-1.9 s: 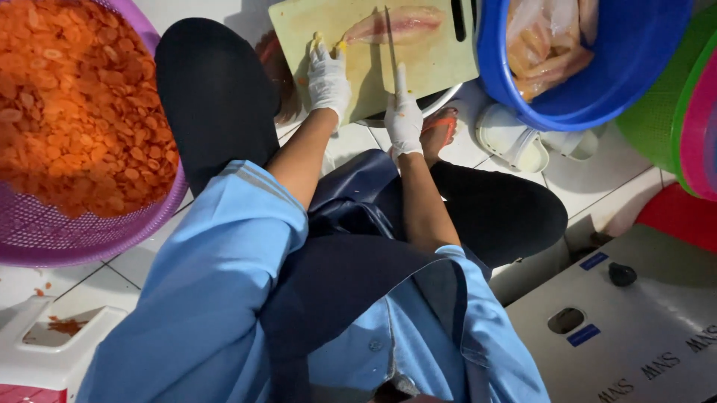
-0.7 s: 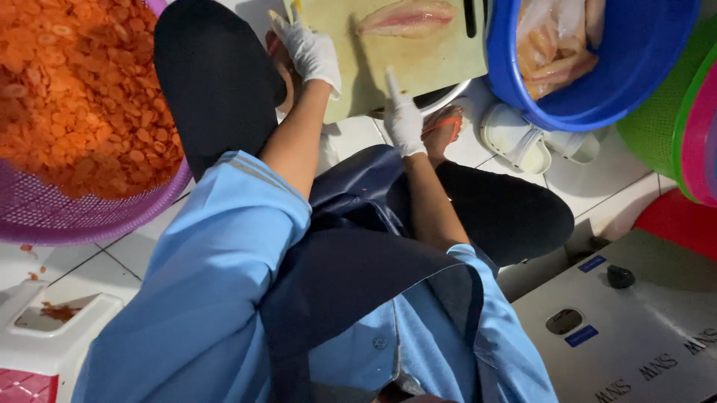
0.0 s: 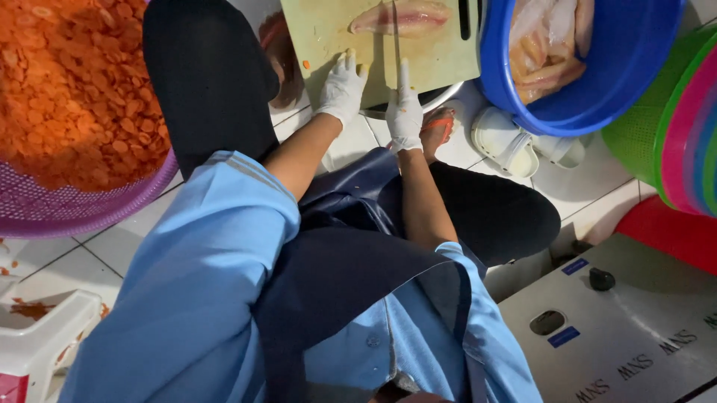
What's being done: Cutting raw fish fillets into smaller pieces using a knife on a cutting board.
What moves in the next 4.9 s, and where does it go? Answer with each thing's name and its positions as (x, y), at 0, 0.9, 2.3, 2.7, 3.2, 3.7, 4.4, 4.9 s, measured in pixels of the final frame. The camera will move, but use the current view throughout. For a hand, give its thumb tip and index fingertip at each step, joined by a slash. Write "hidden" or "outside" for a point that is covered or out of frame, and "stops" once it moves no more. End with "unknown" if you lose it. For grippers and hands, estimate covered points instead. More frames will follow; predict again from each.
pink raw fish fillet: (401, 18) (401, 18) (401, 18) (401, 18) (401, 18) (411, 6) stops
left hand: (364, 68)/(351, 49) (364, 73)/(350, 56) (364, 74)/(351, 55) (365, 72)/(352, 56) (364, 71)/(356, 59) (376, 20)/outside (374, 16)/outside (377, 2)/outside

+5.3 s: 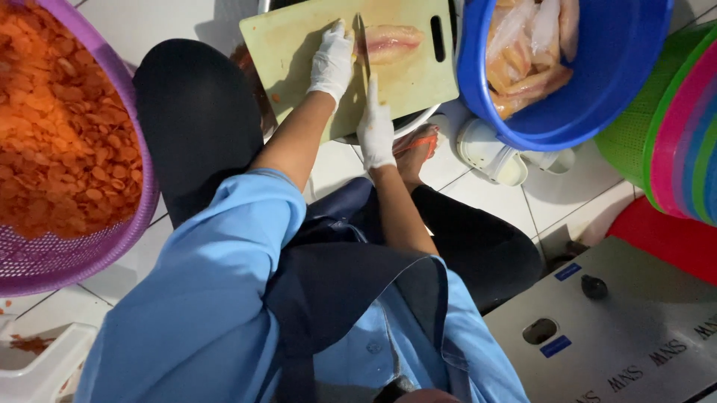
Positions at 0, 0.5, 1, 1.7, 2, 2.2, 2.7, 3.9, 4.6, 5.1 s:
kitchen knife with pale handle: (367, 67) (369, 89) (364, 79) (392, 85) (386, 83) (384, 83) (384, 83) (384, 95) (382, 82) (380, 68)
pink raw fish fillet: (378, 43) (376, 42) (374, 46) (370, 48) (370, 48) (371, 49) (371, 49) (396, 50) (385, 42) (381, 39)
left hand: (351, 33)/(344, 20) (349, 31)/(343, 18) (345, 35)/(340, 22) (336, 62)/(339, 34) (337, 63)/(340, 33) (337, 64)/(340, 34) (336, 64)/(340, 33) (376, 70)/(378, 36) (366, 60)/(374, 27) (363, 59)/(372, 24)
right hand: (370, 114)/(376, 76) (371, 131)/(378, 93) (363, 122)/(372, 88) (383, 127)/(393, 97) (379, 126)/(389, 95) (379, 124)/(388, 94) (378, 124)/(388, 93) (376, 125)/(386, 96) (377, 125)/(388, 91) (374, 115)/(386, 78)

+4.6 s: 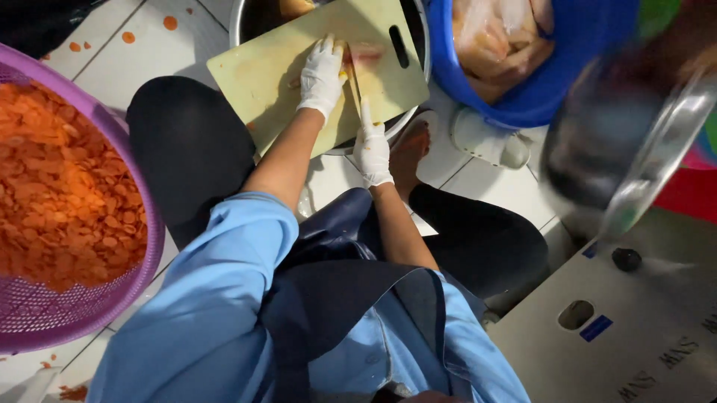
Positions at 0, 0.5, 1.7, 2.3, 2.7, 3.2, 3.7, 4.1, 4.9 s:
kitchen knife with pale handle: (358, 93) (353, 81) (355, 90) (355, 92) (368, 124) (329, 124) (353, 111) (358, 114) (371, 97)
left hand: (340, 76)/(341, 44) (337, 75)/(338, 41) (336, 73)/(336, 41) (335, 74)/(333, 42) (333, 78)/(328, 46) (304, 108)/(262, 91) (298, 116)/(263, 93) (303, 116)/(256, 97) (304, 118)/(259, 97)
right hand: (363, 135)/(366, 100) (358, 126)/(361, 89) (361, 131)/(362, 97) (362, 134)/(363, 101) (376, 156)/(376, 126) (348, 156)/(341, 128) (362, 145)/(362, 114) (364, 145)/(365, 114) (375, 134)/(377, 105)

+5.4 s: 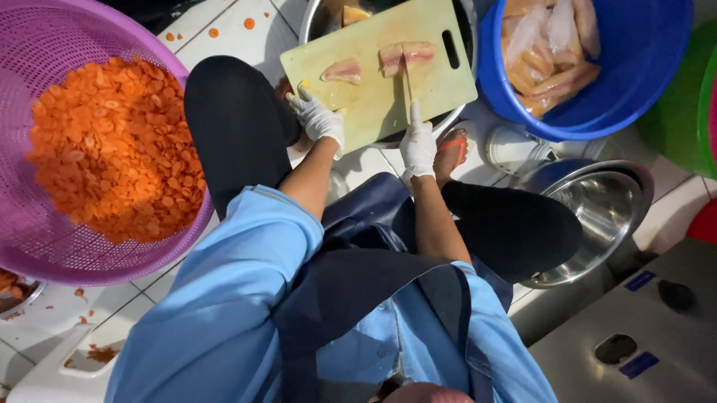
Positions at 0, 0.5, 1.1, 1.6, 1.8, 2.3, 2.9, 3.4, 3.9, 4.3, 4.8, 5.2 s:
kitchen knife with pale handle: (410, 94) (390, 106) (399, 111) (384, 125) (380, 118) (379, 82) (392, 98) (366, 120) (376, 70) (430, 98) (424, 120) (415, 94)
pink raw fish fillet: (411, 56) (411, 56) (411, 56) (411, 56) (411, 56) (411, 56) (411, 56) (411, 56) (411, 56) (411, 56) (411, 56) (402, 36)
square raw fish piece: (390, 60) (367, 65) (368, 63) (368, 63) (369, 60) (367, 16) (349, 12) (349, 12) hidden hidden hidden hidden
tapered raw fish piece: (342, 72) (342, 72) (342, 72) (345, 68) (346, 70) (342, 74) (345, 71) (341, 67) (359, 11) (351, 11) hidden hidden
left hand: (344, 110)/(298, 86) (344, 113)/(300, 88) (333, 103)/(297, 81) (350, 107)/(329, 65) (349, 110)/(328, 68) (346, 114)/(323, 70) (345, 109)/(321, 71) (350, 113)/(313, 75) (340, 115)/(309, 80) (353, 113)/(313, 78) stops
right hand: (412, 129)/(414, 101) (391, 135)/(394, 108) (402, 134)/(406, 114) (394, 141)/(392, 122) (386, 125)/(385, 108) (382, 84)/(387, 65) (399, 110)/(397, 92) (375, 131)/(370, 115) (381, 74)/(382, 54) (430, 111)/(436, 93) (428, 131)/(429, 113) (419, 95)/(423, 79)

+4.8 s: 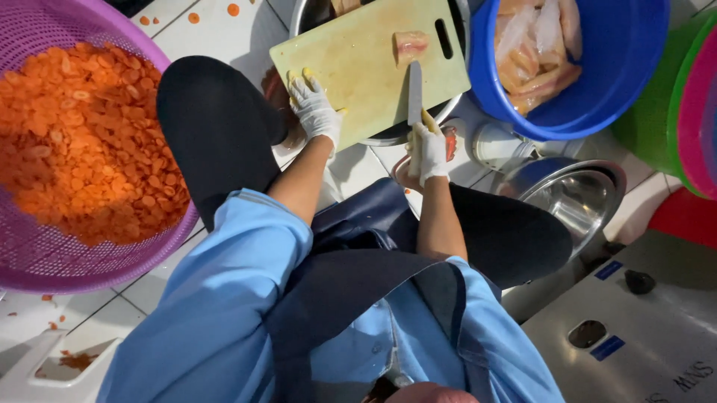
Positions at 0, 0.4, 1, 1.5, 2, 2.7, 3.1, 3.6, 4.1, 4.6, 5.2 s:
kitchen knife with pale handle: (414, 116) (405, 90) (453, 32) (626, 97) (688, 197) (536, 141) (513, 135) (533, 139) (539, 139) (542, 140) (552, 137)
pink raw fish fillet: (410, 46) (393, 31) outside hidden hidden hidden hidden hidden hidden hidden hidden
long orange-pink raw fish fillet: hidden hidden hidden hidden hidden (541, 114) (541, 114) (554, 118) (554, 121) stops
left hand: (343, 111)/(306, 74) (343, 113)/(306, 76) (343, 112)/(308, 76) (346, 111)/(312, 71) (369, 118)/(361, 73) (408, 136)/(413, 94) (412, 140)/(416, 97) stops
right hand: (418, 127)/(420, 109) (409, 91)/(413, 76) (457, 53)/(465, 19) (623, 101)/(639, 76) (698, 192)/(708, 188) (546, 142)/(551, 140) (521, 137)/(517, 136) (537, 136)/(542, 131) (539, 140)/(546, 132) (538, 141)/(546, 133) (542, 145)/(555, 134)

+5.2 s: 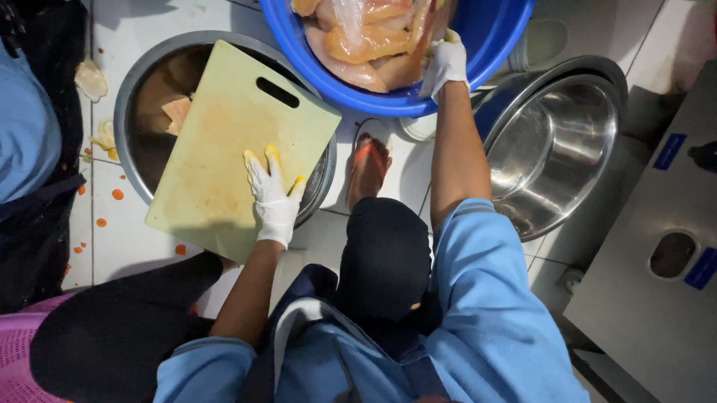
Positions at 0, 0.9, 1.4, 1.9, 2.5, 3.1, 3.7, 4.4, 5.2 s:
kitchen knife with pale handle: (439, 34) (450, 40) (445, 44) (425, 59) (414, 53) (423, 51) (442, 28) (452, 19) (440, 34)
long orange-pink raw fish fillet: (423, 25) (420, 32) (421, 31) (421, 12) (422, 19) (425, 19) (423, 16) (421, 14) (388, 23)
right hand: (436, 51)/(441, 26) (443, 35)/(448, 54) (445, 45)/(445, 52) (441, 76)/(428, 62) (409, 59)/(410, 52) (419, 58)/(422, 48) (439, 39)/(444, 28) (446, 9)/(455, 44) (454, 53)/(446, 51)

